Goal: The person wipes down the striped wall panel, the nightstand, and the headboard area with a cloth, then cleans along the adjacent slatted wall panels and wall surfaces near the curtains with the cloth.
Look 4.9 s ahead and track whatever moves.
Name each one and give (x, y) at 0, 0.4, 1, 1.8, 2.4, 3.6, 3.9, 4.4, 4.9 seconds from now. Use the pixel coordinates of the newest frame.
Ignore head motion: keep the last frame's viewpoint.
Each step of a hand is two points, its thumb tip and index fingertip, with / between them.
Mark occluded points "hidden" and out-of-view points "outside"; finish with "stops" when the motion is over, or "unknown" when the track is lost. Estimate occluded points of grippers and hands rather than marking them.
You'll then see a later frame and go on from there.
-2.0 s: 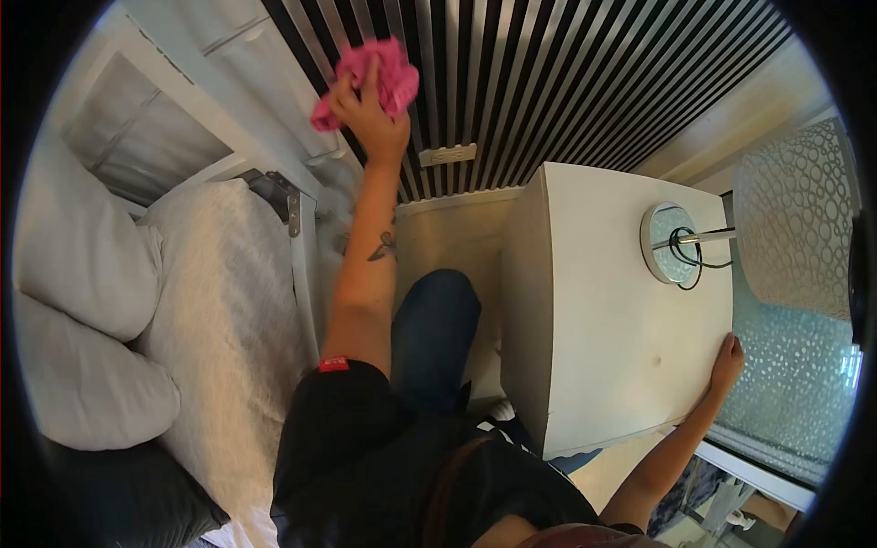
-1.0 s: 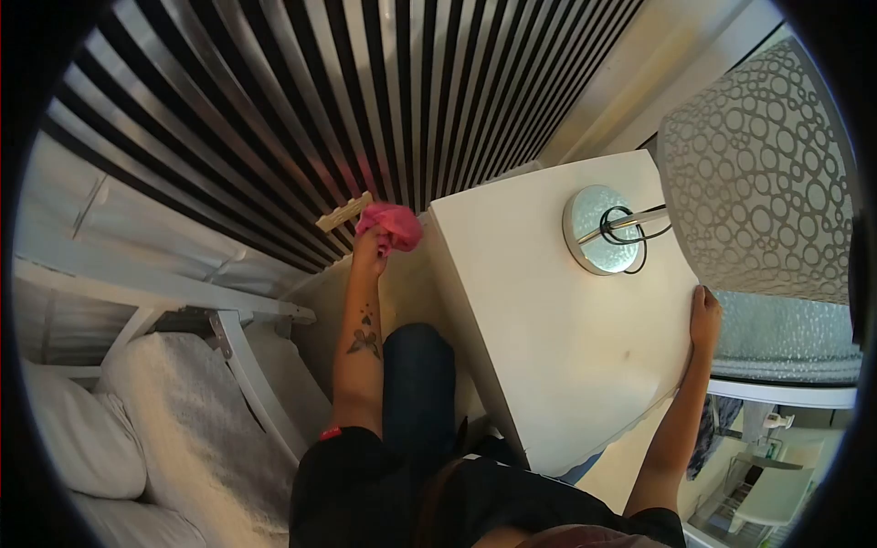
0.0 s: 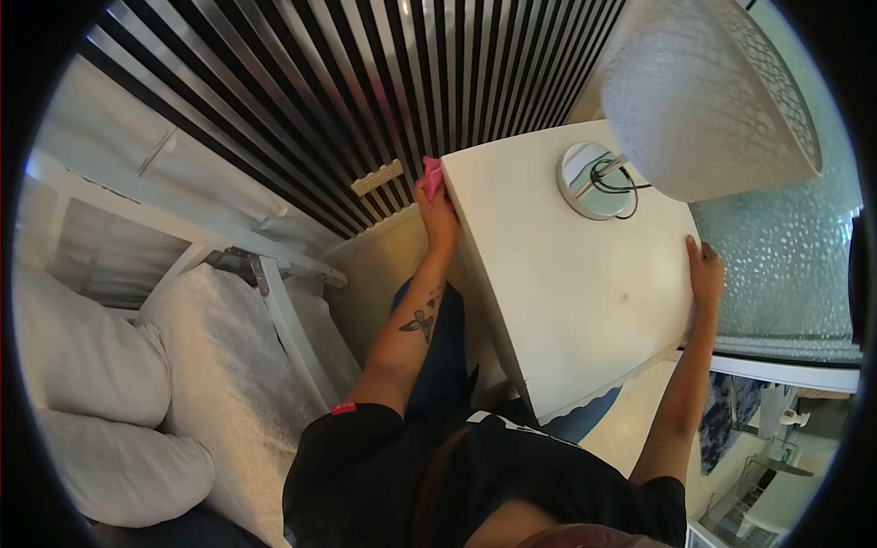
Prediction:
pink cloth: (432, 177) (385, 179) (345, 177) outside hidden hidden hidden hidden hidden
white nightstand: (569, 267) (537, 252) (526, 238) (550, 255) stops
left hand: (437, 180)/(431, 172) (402, 179)/(393, 174) (349, 181)/(343, 166) outside/(670, 531) unknown
right hand: (691, 237)/(699, 253) (664, 204)/(678, 213) (637, 181)/(646, 195) (667, 350)/(610, 360) unknown

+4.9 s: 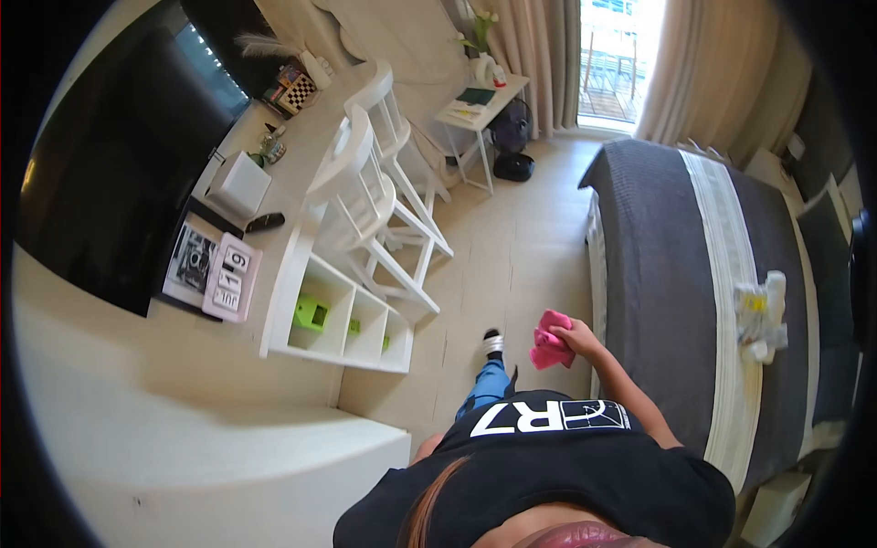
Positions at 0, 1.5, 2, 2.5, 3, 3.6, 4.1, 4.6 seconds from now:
pink cloth: (551, 340) (629, 104) (690, 108) (736, 136) (762, 164) (793, 163) (790, 178) (798, 172)
left hand: (449, 431)/(451, 434) (557, 78)/(556, 82) (638, 94)/(637, 99) (694, 107)/(693, 112) (758, 135)/(757, 139) (777, 133)/(775, 137) (792, 141)/(790, 145) (794, 144)/(794, 148)
right hand: (553, 328)/(554, 327) (633, 100)/(635, 108) (694, 104)/(694, 110) (739, 133)/(738, 140) (766, 164)/(764, 170) (796, 163)/(795, 168) (794, 178)/(792, 184) (800, 172)/(800, 177)

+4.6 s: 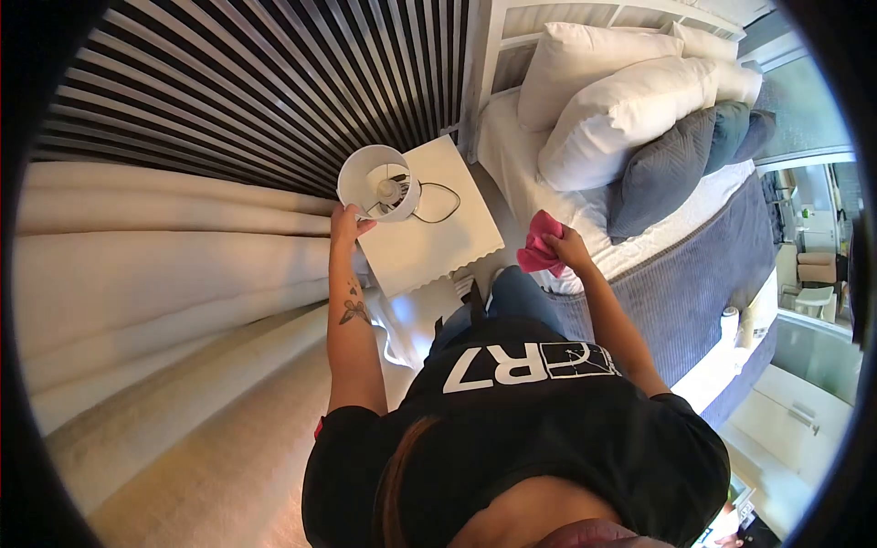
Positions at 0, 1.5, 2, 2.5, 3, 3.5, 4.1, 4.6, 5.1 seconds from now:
pink cloth: (541, 244) outside (566, 38) (568, 23) (584, 13) hidden hidden hidden hidden
table lamp with white shade: (380, 185) (395, 174) (395, 174) (395, 174) (395, 174) (395, 174) hidden hidden hidden
left hand: (356, 206)/(357, 198) outside outside outside outside unknown
right hand: (545, 236)/(548, 231) outside (555, 3)/(543, 11) outside outside unknown

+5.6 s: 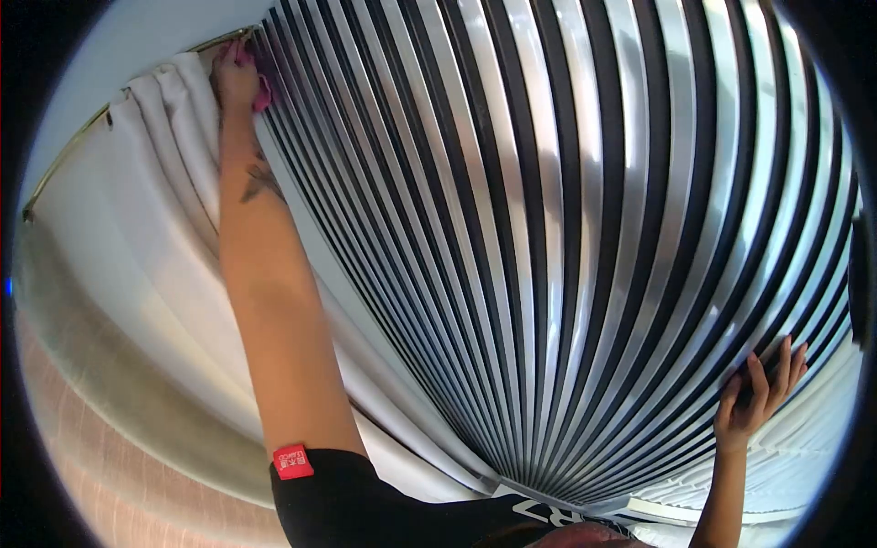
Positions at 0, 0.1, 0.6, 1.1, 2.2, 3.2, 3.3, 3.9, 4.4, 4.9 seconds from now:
pink cloth: (255, 79) (254, 86) (368, 310) (261, 82) (262, 90) (288, 75) (346, 151) (388, 251) (418, 316) (347, 99)
left hand: (243, 59)/(241, 37) (245, 54)/(242, 36) (359, 308)/(352, 273) (254, 41)/(263, 35) (277, 58)/(270, 58) (324, 50)/(306, 46) (363, 167)/(351, 157) unknown

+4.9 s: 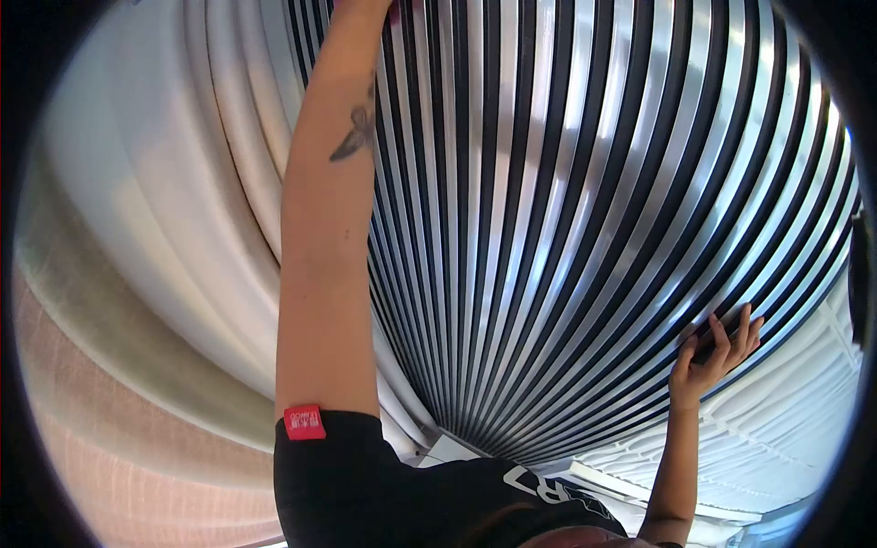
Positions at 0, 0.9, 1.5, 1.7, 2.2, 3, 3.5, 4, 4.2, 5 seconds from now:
pink cloth: (384, 8) outside (425, 51) outside (442, 231) (488, 94) outside (483, 218) (566, 106) (565, 201)
left hand: outside outside (443, 65)/(440, 32) outside (454, 226)/(447, 200) (494, 119)/(499, 75) outside (478, 224)/(475, 194) (570, 134)/(552, 93) (570, 199)/(562, 155)

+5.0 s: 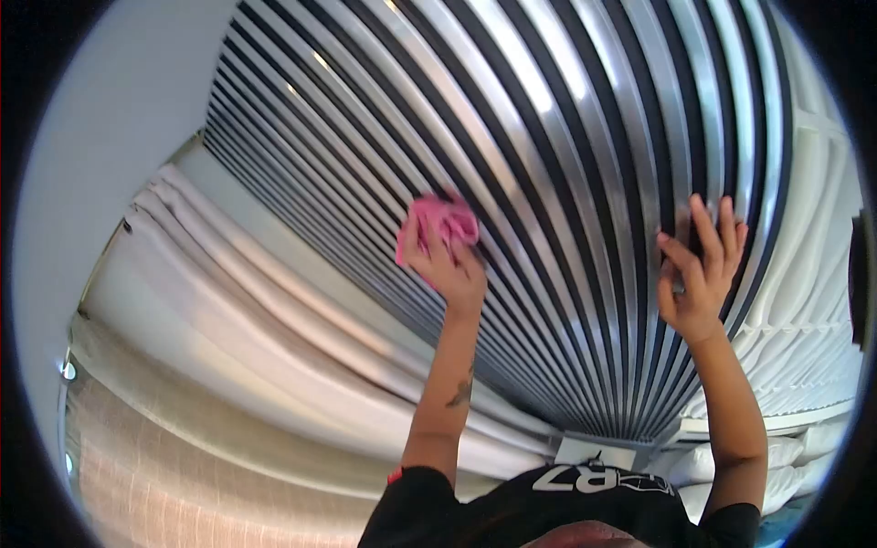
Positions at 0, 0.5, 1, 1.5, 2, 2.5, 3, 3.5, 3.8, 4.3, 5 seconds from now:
pink cloth: (440, 227) (250, 83) (468, 268) (263, 48) (520, 290) (280, 63) (508, 238) (403, 44) (593, 261) (607, 225) (641, 98)
left hand: (445, 223)/(412, 197) (275, 8)/outside (487, 264)/(465, 235) outside (542, 283)/(534, 255) outside (516, 243)/(503, 213) outside (622, 276)/(604, 244) unknown
right hand: (682, 260)/(667, 237) (681, 259)/(666, 238) (680, 260)/(667, 239) (725, 326)/(715, 311) (664, 440)/(658, 436) (655, 434)/(650, 428) (658, 453)/(656, 448) (667, 455)/(664, 450) (672, 445)/(669, 441) (661, 453)/(657, 448) (673, 461)/(672, 455)

